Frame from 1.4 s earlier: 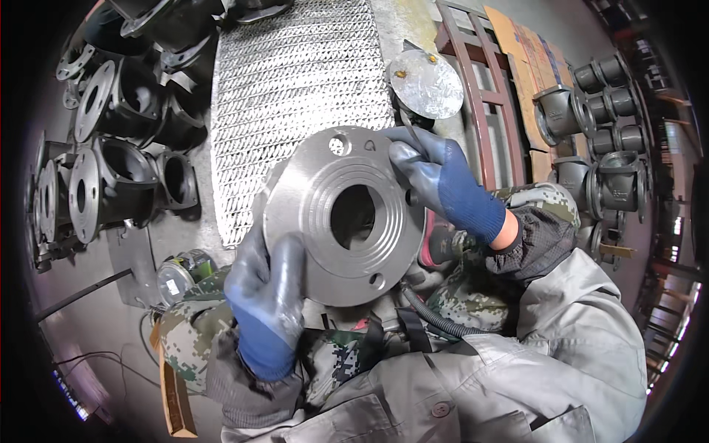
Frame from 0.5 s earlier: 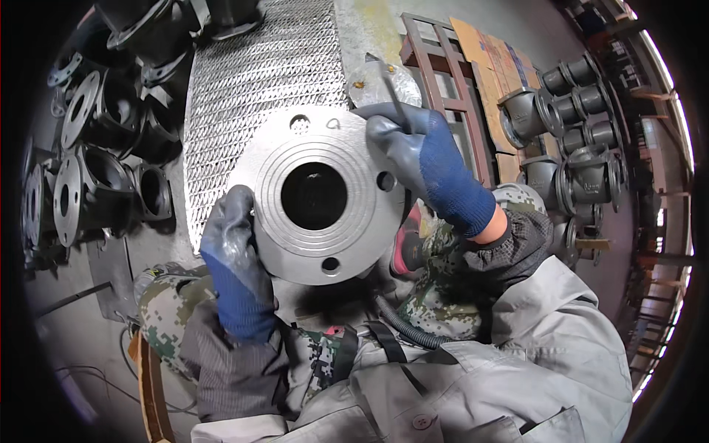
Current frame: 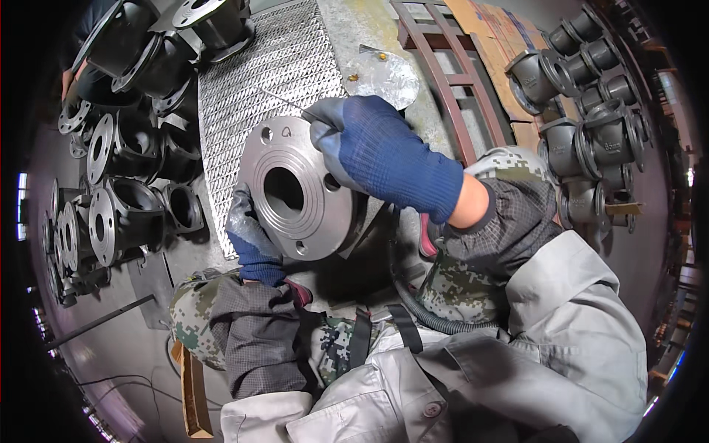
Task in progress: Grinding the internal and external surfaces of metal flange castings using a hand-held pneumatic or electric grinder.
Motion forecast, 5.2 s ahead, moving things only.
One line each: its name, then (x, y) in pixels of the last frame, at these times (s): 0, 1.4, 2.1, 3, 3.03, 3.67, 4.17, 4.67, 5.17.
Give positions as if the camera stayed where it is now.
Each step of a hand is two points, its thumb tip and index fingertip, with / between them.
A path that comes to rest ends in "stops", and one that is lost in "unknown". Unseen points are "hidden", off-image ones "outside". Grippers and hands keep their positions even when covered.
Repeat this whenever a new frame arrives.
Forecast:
flanged metal valve casting: (305, 190) (281, 193) (281, 183) (252, 161) (252, 160) (248, 158) (273, 158) (285, 158) (285, 158)
thin metal scraper blade: (294, 105) (347, 116) (332, 130) (301, 144) (298, 146) (287, 123) (337, 179) (402, 158) (453, 144)
pencil grinder with hose: hidden (409, 185) (409, 185) (409, 185) (409, 185) (409, 185) (409, 185) (409, 185) (438, 156)
left hand: (236, 189)/(253, 168) (215, 219)/(225, 197) (212, 207)/(221, 184) (194, 168)/(213, 147) (195, 168)/(213, 147) (188, 174)/(207, 150) (235, 215)/(253, 193) (275, 254)/(295, 241) (328, 228)/(352, 226)
right hand: (317, 130)/(313, 123) (362, 125)/(349, 126) (336, 135)/(332, 133) (313, 163)/(309, 145) (313, 163)/(308, 145) (297, 172)/(275, 147) (349, 186)/(338, 177) (395, 222)/(397, 218) (426, 157)/(417, 157)

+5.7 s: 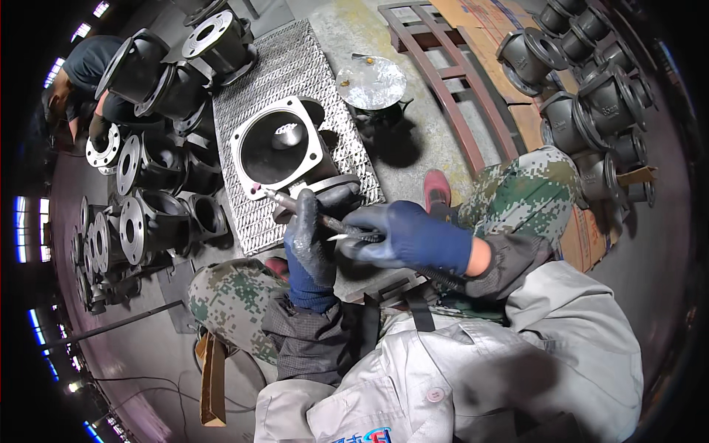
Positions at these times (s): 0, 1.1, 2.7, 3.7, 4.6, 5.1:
thin metal scraper blade: (357, 236) (366, 159) (363, 152) (371, 187) (365, 159) (359, 153)
pencil grinder with hose: (310, 214) (344, 184) stops
left hand: (311, 195)/(339, 187) (365, 203)/(344, 167) (367, 198)/(342, 179) (371, 189)/(358, 170) (383, 206)/(350, 170) (383, 202)/(345, 167)
right hand: (352, 250)/(351, 230) (375, 187)/(382, 205) (373, 177)/(389, 193) (367, 205)/(383, 211) (371, 185)/(375, 203) (373, 185)/(379, 202)

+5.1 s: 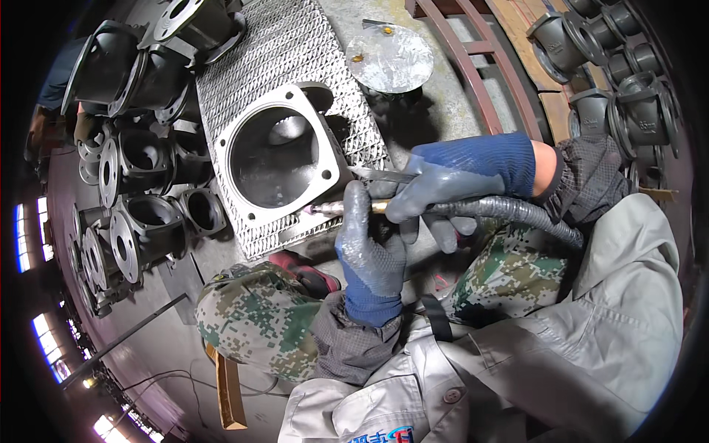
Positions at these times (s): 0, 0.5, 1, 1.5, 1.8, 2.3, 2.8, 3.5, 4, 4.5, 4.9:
flanged metal valve casting: (284, 161) (284, 161) (284, 161) (284, 161) (284, 161) (284, 161) (284, 161) (293, 160) (293, 164) (301, 159) (317, 163)
thin metal scraper blade: (388, 175) (383, 176) (390, 171) (382, 178) (379, 176) (405, 174) (423, 154) (441, 135) (407, 121) (380, 145) (389, 81)
pencil grinder with hose: (366, 207) (366, 207) (369, 203) (365, 206) (363, 204) (375, 192) (371, 171) (443, 185) (429, 196) stops
left hand: (407, 217)/(364, 180) (401, 215)/(363, 177) (407, 211)/(360, 173) (401, 210)/(359, 172) (404, 213)/(357, 173) (415, 208)/(377, 170) (385, 187)/(429, 178) (353, 193)/(313, 146) (344, 166)/(300, 142) (212, 163)/(238, 151) (258, 176)/(266, 171)
right hand: (407, 226)/(410, 237) (392, 215)/(414, 231) (406, 216)/(411, 226) (389, 222)/(404, 236) (399, 219)/(415, 228) (414, 219)/(428, 232) (416, 225)/(433, 231) (437, 153)/(444, 161) (389, 128)/(379, 147) (364, 163)/(363, 165) (386, 116)/(383, 111)

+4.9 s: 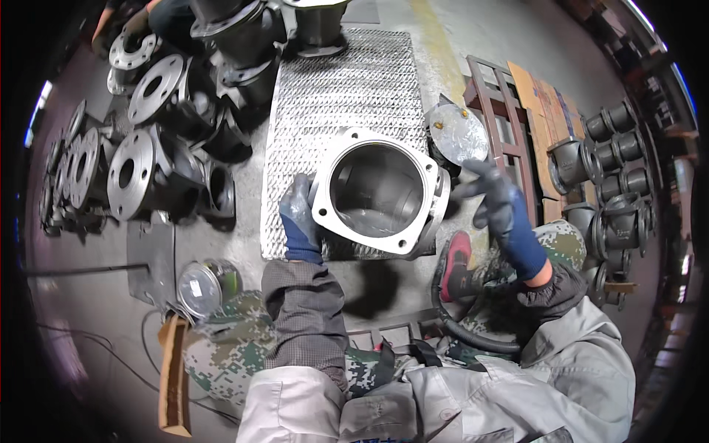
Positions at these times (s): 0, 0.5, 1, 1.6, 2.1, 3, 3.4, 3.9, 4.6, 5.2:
flanged metal valve casting: (377, 194) (375, 199) (368, 203) (365, 207) stops
thin metal scraper blade: (487, 155) (353, 232) (354, 222) (448, 102) (485, 170) (519, 135) (463, 208) hidden hidden hidden
left hand: (314, 182)/(320, 180) (298, 198)/(320, 194) (306, 201)/(317, 195) (273, 189)/(301, 183) (243, 189)/(270, 191) (239, 190)/(266, 190) (226, 168)/(252, 168) (219, 139)/(241, 141) (203, 148)/(226, 143) (207, 142)/(226, 133)
right hand: (486, 177)/(464, 173) (370, 238)/(360, 231) (376, 234)/(366, 223) (474, 134)/(453, 119) (494, 182)/(486, 170) (522, 158)/(514, 141) (463, 229)/(463, 215) (465, 240)/(473, 220) (472, 230)/(474, 222) (458, 263)/(464, 241)

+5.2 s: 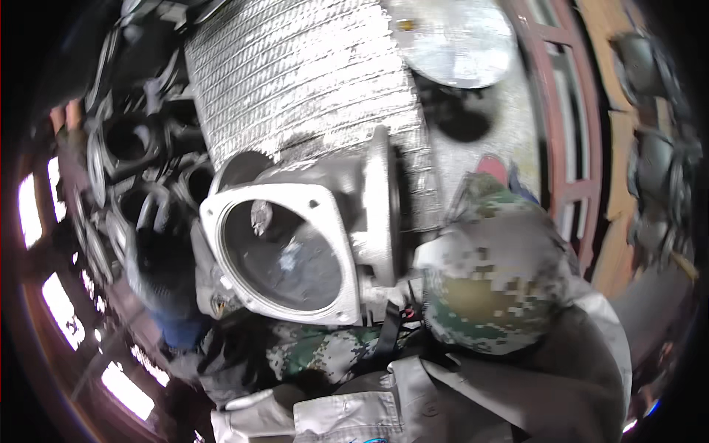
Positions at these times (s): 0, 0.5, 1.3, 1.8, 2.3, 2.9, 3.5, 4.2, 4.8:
flanged metal valve casting: (299, 238) (299, 238) (299, 238) (299, 238) (299, 238) (299, 238) (299, 238) (287, 242) (277, 273)
thin metal scraper blade: hidden hidden (519, 178) (527, 151) (536, 106) (501, 65) (503, 74) (420, 136) (408, 274)
left hand: (127, 241)/(143, 202) (125, 242)/(140, 203) (121, 251)/(122, 217) (417, 442)/(448, 372) (158, 355)/(145, 308) (152, 297)/(156, 252) (152, 301)/(153, 253) (242, 213)/(239, 181) (230, 264)/(228, 241)
right hand: (499, 188)/(506, 159) (492, 264)/(494, 240) (526, 200)/(513, 187) (490, 420)/(459, 398) (550, 134)/(537, 107) (523, 94)/(514, 76) (530, 96)/(512, 80) (432, 184)/(414, 163) (373, 167)/(357, 168)

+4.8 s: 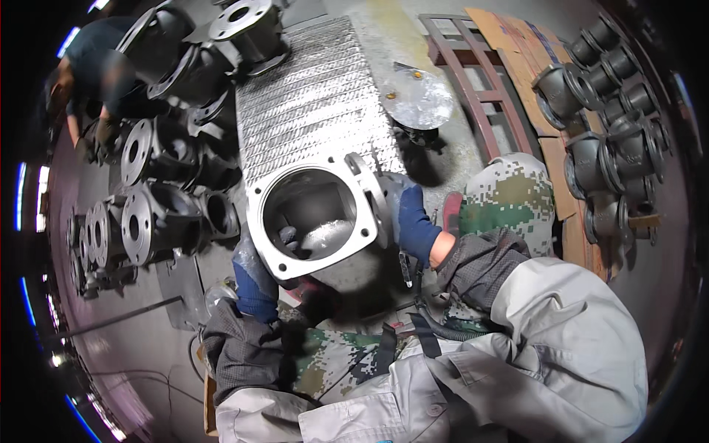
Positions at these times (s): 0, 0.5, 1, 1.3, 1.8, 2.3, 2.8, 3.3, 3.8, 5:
flanged metal valve casting: (318, 216) (319, 213) (299, 225) stops
thin metal scraper blade: (405, 264) (405, 262) (361, 161) (315, 218) (316, 231) (325, 237) (321, 236) (324, 239) (325, 243) (328, 244)
left hand: (265, 229)/(267, 214) (290, 227)/(253, 185) (275, 259)/(255, 213) (272, 257)/(256, 212) (274, 256)/(264, 204) (276, 259)/(267, 208) (276, 257)/(262, 198) (279, 260)/(265, 204) stops
right hand: (381, 177)/(369, 179) (380, 185)/(358, 188) (390, 189)/(369, 161) (384, 235)/(334, 212) (379, 239)/(329, 227) (374, 239)/(327, 229) (374, 241)/(329, 226) (380, 248)/(329, 235) (374, 249)/(328, 238) (394, 247)/(339, 235)

